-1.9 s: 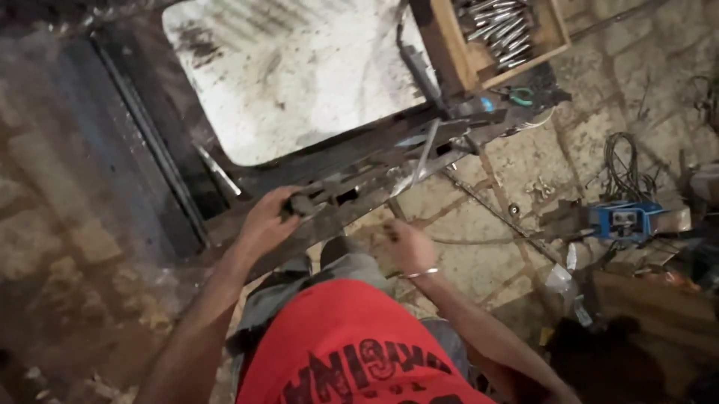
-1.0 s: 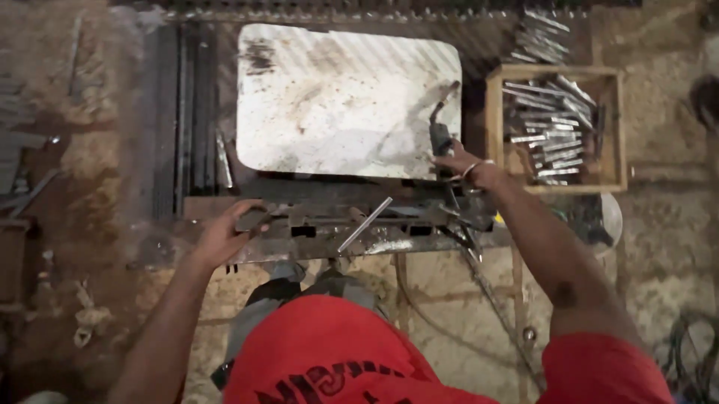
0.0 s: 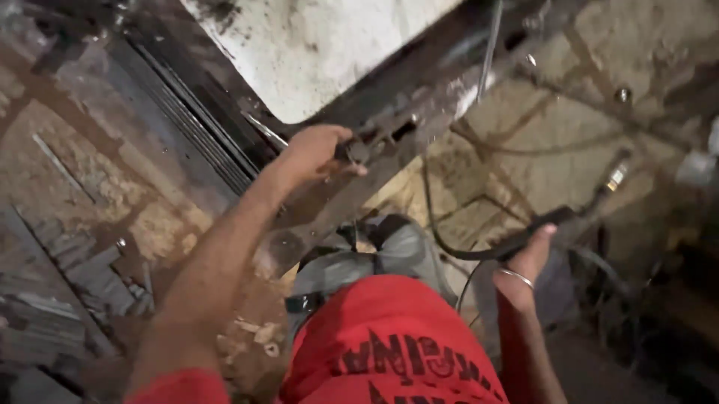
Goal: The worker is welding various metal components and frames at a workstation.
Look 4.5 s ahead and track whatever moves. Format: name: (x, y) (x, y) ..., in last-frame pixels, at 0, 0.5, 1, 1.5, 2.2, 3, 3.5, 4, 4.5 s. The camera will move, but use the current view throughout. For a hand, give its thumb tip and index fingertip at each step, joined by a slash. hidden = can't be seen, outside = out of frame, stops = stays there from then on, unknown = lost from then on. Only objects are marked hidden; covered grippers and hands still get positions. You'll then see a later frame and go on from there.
black MIG welding torch: (553, 220) (393, 267) (343, 246) (324, 219) (323, 209) (318, 208) (326, 210) (325, 302) (266, 266)
left hand: (357, 169)/(352, 154) (362, 167)/(342, 141) (358, 165)/(356, 138) (352, 170)/(357, 140) (353, 171)/(354, 141) (350, 171)/(354, 144) (352, 170)/(356, 142) (352, 170)/(356, 143) (246, 235)/(237, 247)
right hand: (553, 232)/(526, 225) (387, 287)/(387, 281) (333, 270)/(341, 265) (312, 236)/(321, 237) (310, 222)/(314, 236) (305, 220)/(307, 233) (315, 226)/(319, 230) (314, 314)/(315, 308) (251, 283)/(288, 288)

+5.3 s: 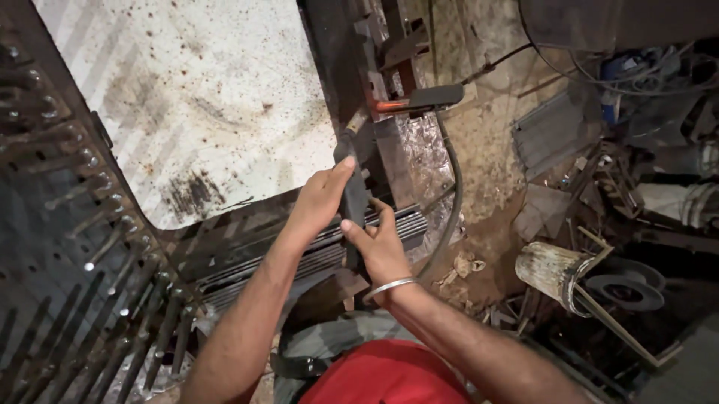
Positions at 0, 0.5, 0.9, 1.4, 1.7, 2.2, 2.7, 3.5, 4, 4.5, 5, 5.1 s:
black MIG welding torch: (349, 168) (352, 165) (356, 161) (358, 166) (361, 166) (366, 170) (378, 174) (400, 186) (409, 189) (413, 188) stops
left hand: (348, 161)/(349, 191) (350, 152)/(346, 185) (354, 153)/(347, 182) (357, 152)/(356, 178) (359, 159)/(355, 170) (363, 158)/(365, 184) (373, 166)/(374, 187) (398, 179)/(396, 181) (403, 178)/(398, 179) (407, 172)/(408, 188) (410, 174)/(411, 192) (411, 175)/(414, 192)
right hand: (345, 224)/(365, 200) (347, 212)/(362, 196) (350, 209)/(364, 196) (353, 209)/(364, 195) (356, 209)/(369, 194) (367, 216)/(378, 197) (384, 222)/(393, 199) (415, 221)/(416, 196) (424, 219)/(419, 191) (430, 219)/(425, 191) stops

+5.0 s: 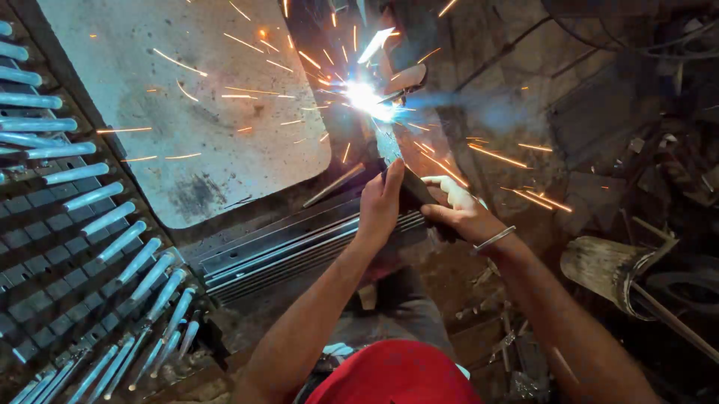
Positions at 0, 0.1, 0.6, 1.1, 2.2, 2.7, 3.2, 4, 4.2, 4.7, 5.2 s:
black MIG welding torch: (406, 180) (407, 180) (407, 181) (407, 181) (410, 183) (413, 183) (412, 180) (416, 181) (418, 180) (436, 164) (461, 145)
left hand: (397, 163)/(404, 183) (397, 164)/(406, 182) (398, 165)/(408, 180) (398, 170)/(401, 175) (402, 166)/(409, 189) (405, 166)/(416, 193) (402, 165)/(409, 185) (409, 163)/(414, 186) (411, 162)/(417, 185) (426, 153)/(440, 168) (451, 136)/(457, 143)
right hand: (423, 209)/(421, 182) (423, 209)/(420, 182) (424, 209)/(420, 185) (424, 210)/(420, 186) (427, 211)/(424, 185) (431, 210)/(428, 186) (427, 211)/(423, 184) (434, 208)/(430, 182) (437, 205)/(432, 181) (465, 186)/(452, 160) (495, 158)/(473, 126)

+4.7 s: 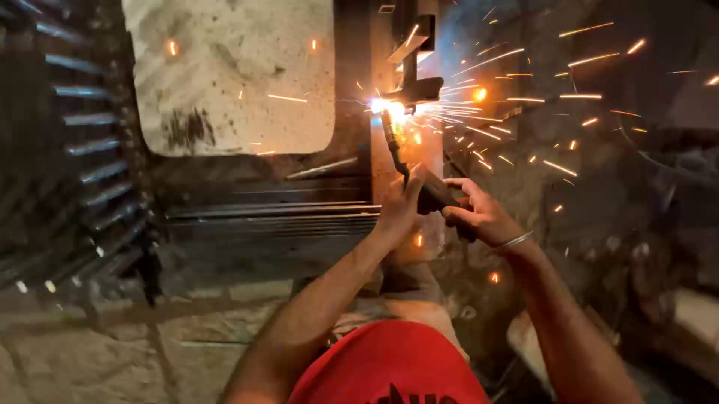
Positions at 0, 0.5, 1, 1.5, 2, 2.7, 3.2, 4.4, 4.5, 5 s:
black MIG welding torch: (426, 184) (455, 176) (468, 173) (476, 141) (473, 119) (467, 124) (465, 120) (470, 112) stops
left hand: (420, 169)/(429, 190) (448, 163)/(452, 173) (476, 167)/(479, 179) (492, 149)/(471, 159) (481, 135)/(447, 145) (473, 136)/(450, 134) (469, 131)/(442, 137) (472, 125)/(446, 133) stops
right hand: (445, 213)/(441, 187) (481, 198)/(472, 163) (497, 186)/(489, 157) (510, 147)/(504, 123) (500, 123)/(496, 96) (497, 129)/(485, 103) (496, 128)/(484, 99) (499, 120)/(487, 96) stops

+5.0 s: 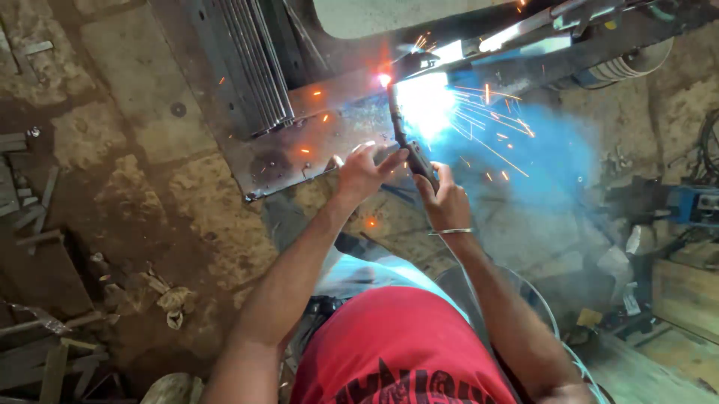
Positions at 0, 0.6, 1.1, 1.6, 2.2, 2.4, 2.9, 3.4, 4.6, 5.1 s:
black MIG welding torch: (412, 153) (416, 153) (420, 153) (427, 149) (452, 130) (453, 132) (461, 123) (460, 118) outside outside
small flat steel lever piece: (412, 65) (412, 65) (412, 65) hidden hidden hidden hidden hidden (408, 72) (416, 48)
left hand: (405, 156)/(383, 152) (408, 157)/(386, 151) (412, 157)/(389, 153) (422, 156)/(392, 153) (445, 141)/(420, 137) (446, 135)/(417, 134) (454, 129)/(426, 130) (451, 129)/(423, 130) (429, 59)/(393, 62) (446, 33)/(410, 42)
right hand: (417, 174)/(431, 164) (421, 176)/(435, 163) (427, 175)/(441, 159) (439, 171)/(453, 149) (475, 146)/(475, 119) (476, 143)/(479, 114) (485, 130)/(483, 103) (488, 126)/(485, 101) outside unknown

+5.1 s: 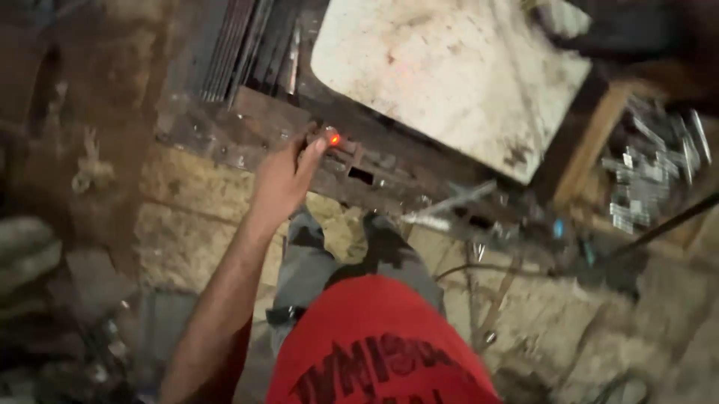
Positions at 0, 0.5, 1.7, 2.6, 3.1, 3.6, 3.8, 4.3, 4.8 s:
black MIG welding torch: (551, 194) (429, 116) (413, 118) (411, 118) (411, 115) (441, 79) (523, 70) (658, 118) (563, 141)
small flat steel lever piece: (318, 135) (315, 144) (314, 153) (310, 149) (313, 151) (315, 141) (317, 142) (311, 140) (310, 136)
left hand: (321, 142)/(315, 127) (316, 142)/(310, 132) (312, 146)/(305, 132) (312, 145)/(316, 151) (315, 145)/(322, 138) (312, 140)/(305, 127) (312, 142)/(303, 128) (311, 136)/(304, 126) (306, 138)/(296, 130)

